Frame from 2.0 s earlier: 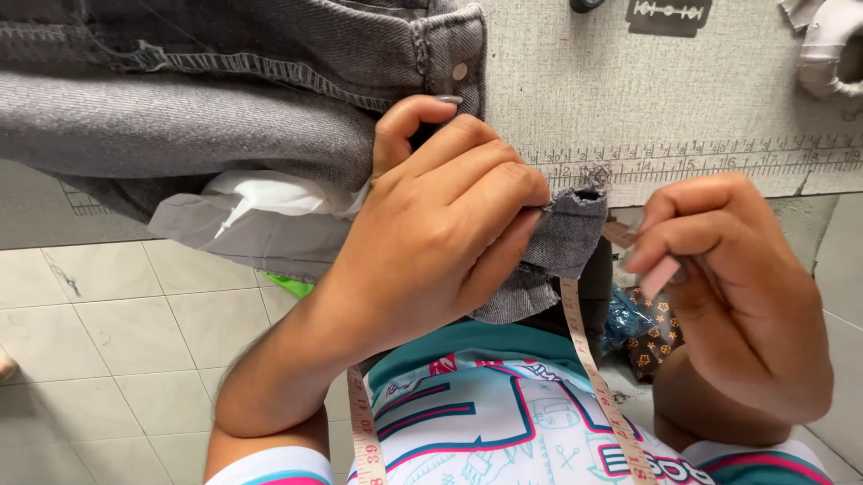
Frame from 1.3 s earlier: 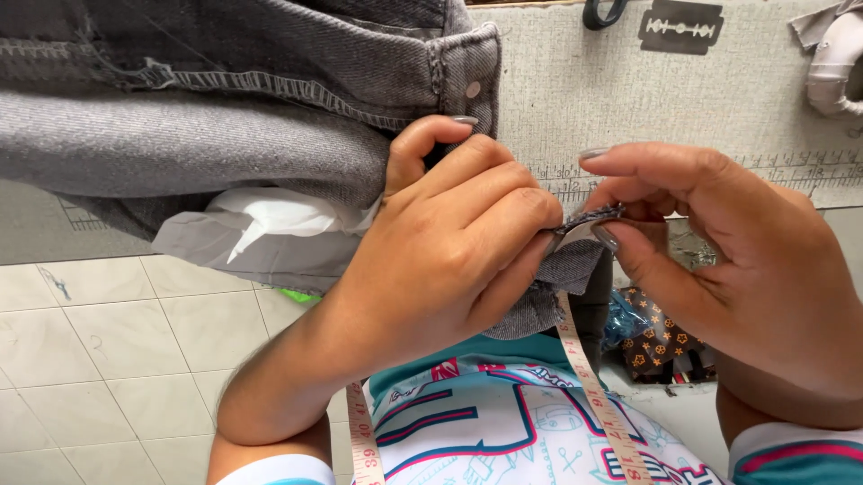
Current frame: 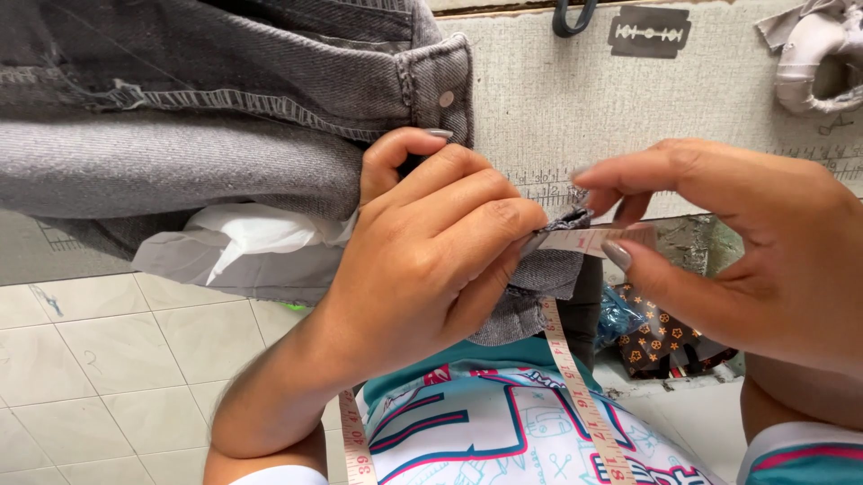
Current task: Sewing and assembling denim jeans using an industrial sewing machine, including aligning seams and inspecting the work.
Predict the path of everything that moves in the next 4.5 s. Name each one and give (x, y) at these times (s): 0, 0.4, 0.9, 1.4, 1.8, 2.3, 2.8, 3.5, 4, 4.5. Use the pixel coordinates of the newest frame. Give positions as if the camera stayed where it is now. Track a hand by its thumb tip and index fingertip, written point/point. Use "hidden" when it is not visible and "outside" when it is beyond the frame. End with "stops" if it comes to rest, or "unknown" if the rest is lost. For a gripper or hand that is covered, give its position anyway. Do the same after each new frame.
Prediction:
gray denim jeans: (249, 159) (253, 157) (254, 160) (256, 159) (254, 159) (241, 164) (184, 176) (47, 67) outside outside
pink measuring tape: (569, 375) (573, 374) (572, 376) (574, 375) (573, 375) (519, 318) stops
left hand: (525, 223)/(533, 233) (531, 221)/(539, 231) (528, 221)/(536, 231) (529, 231)/(539, 235) (526, 231)/(536, 231) (522, 237)/(530, 237) (474, 230)/(483, 236) (420, 33)/(434, 51) (441, 5)/(443, 26) (420, 3)/(428, 25)
right hand: (616, 236)/(580, 176) (631, 224)/(585, 211) (626, 220)/(592, 214) (629, 212)/(603, 218) (628, 214)/(606, 219) (618, 291)/(602, 214) (534, 228)/(536, 226) (554, 63)/(576, 37) outside outside

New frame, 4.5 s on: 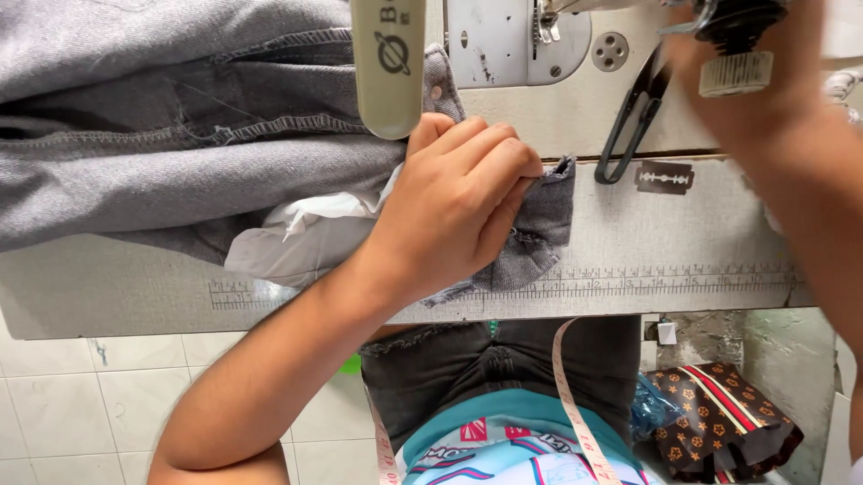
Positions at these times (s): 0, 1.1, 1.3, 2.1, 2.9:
gray denim jeans: (249, 148) (276, 132) (277, 132) (252, 107) (223, 75)
left hand: (523, 171)/(525, 180) (543, 138)/(538, 142) (536, 146)/(535, 146) (529, 102)/(519, 104) (519, 65)/(508, 73)
right hand: (778, 24)/outside (573, 149)/(569, 139) (570, 148)/(566, 136) (575, 130)/(573, 131) (569, 116)/(565, 84)

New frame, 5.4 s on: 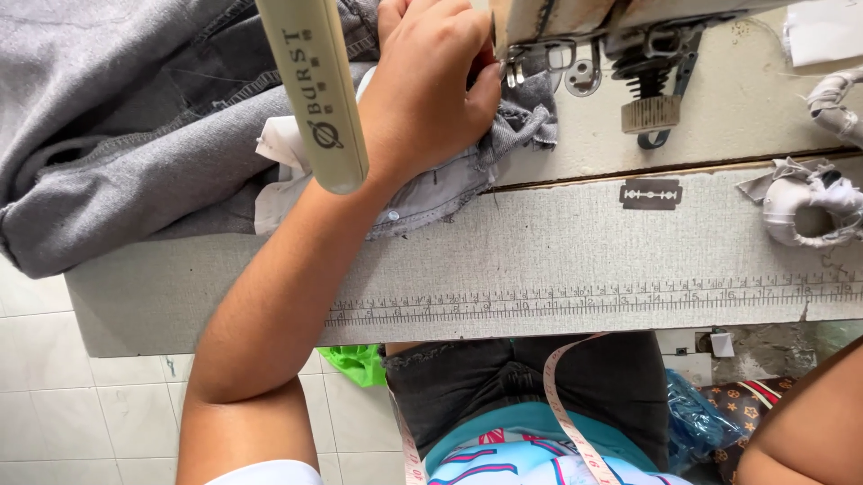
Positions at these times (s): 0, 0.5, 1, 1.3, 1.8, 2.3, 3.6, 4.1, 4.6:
gray denim jeans: (222, 121) (217, 127) (217, 128) (214, 125) (221, 125) (216, 125) (228, 169) (229, 182) (239, 184)
left hand: (483, 72)/(472, 74) (481, 79)/(478, 93) (479, 76)/(476, 84) (483, 73)/(478, 81) (490, 74)/(482, 81) (487, 72)/(483, 75) (502, 190)/(496, 142) (507, 124)/(505, 123) (515, 126)/(519, 134)

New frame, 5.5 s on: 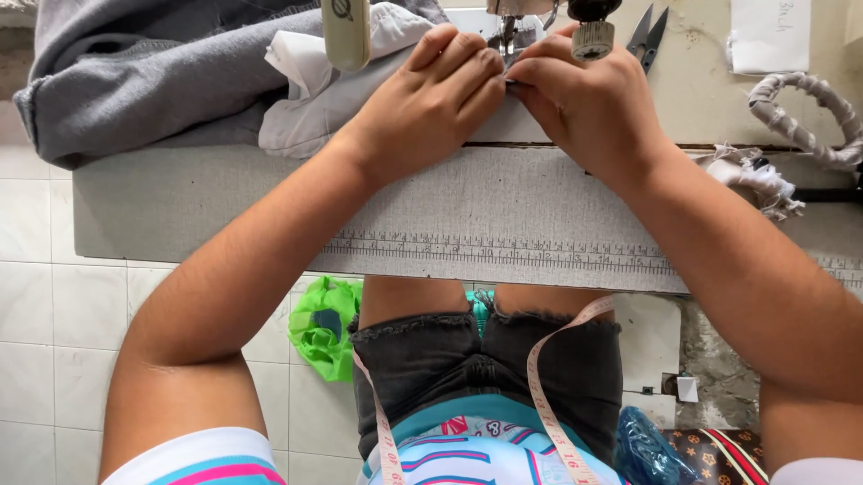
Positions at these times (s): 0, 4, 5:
gray denim jeans: (243, 74) hidden (272, 24)
right hand: (518, 73)/(513, 74) (518, 115)/(540, 108) (546, 111)/(519, 93)

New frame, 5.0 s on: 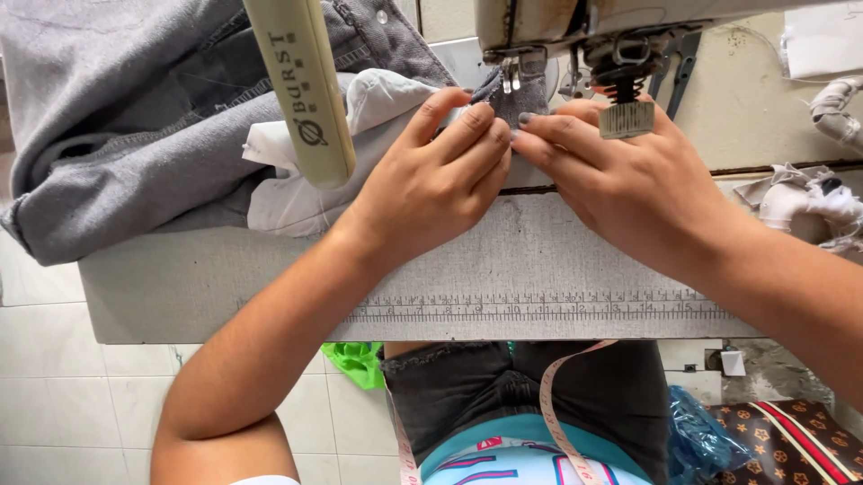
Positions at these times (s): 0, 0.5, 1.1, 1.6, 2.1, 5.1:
gray denim jeans: (236, 121) (242, 124) (235, 116) (226, 119) (221, 123) (163, 244)
left hand: (505, 143)/(499, 146) (497, 144)/(490, 150) (494, 105)/(490, 109) (489, 116)/(492, 115) (492, 99)/(495, 88) (368, 260)/(374, 222)
right hand: (555, 157)/(521, 140) (560, 167)/(527, 142) (553, 157)/(533, 108) (547, 172)/(533, 100) (545, 156)/(536, 84) (627, 75)/(692, 118)

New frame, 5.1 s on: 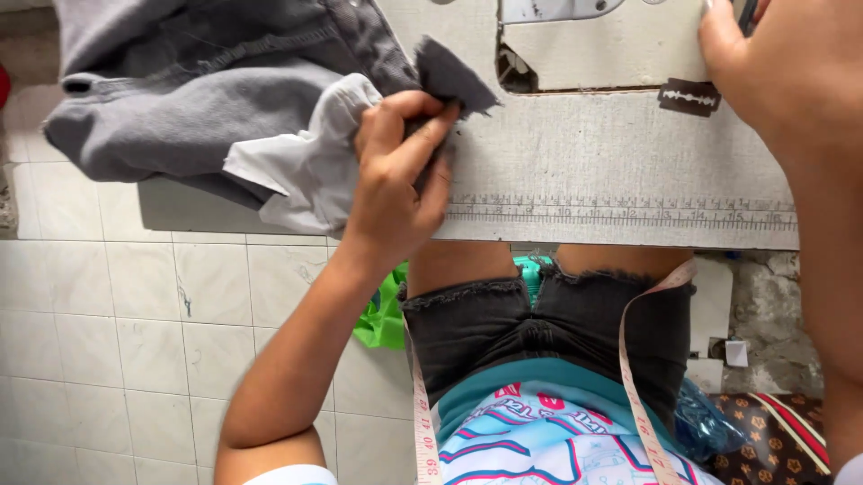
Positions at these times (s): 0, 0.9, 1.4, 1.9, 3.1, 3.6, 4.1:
gray denim jeans: (249, 101) (223, 97) (235, 95) (247, 93) (277, 106) (287, 115) (268, 215)
black thread snips: (746, 16) (325, 39) hidden hidden (500, 119) (560, 162) (567, 211)
left hand: (440, 142)/(453, 100) (369, 34)/(363, 2) (419, 5)/(431, 6) outside/(414, 7) (494, 95)/(494, 102) (541, 146)/(522, 87) (196, 176)/(194, 164)
right hand: (698, 1)/(760, 44) (465, 2)/(466, 25) unknown

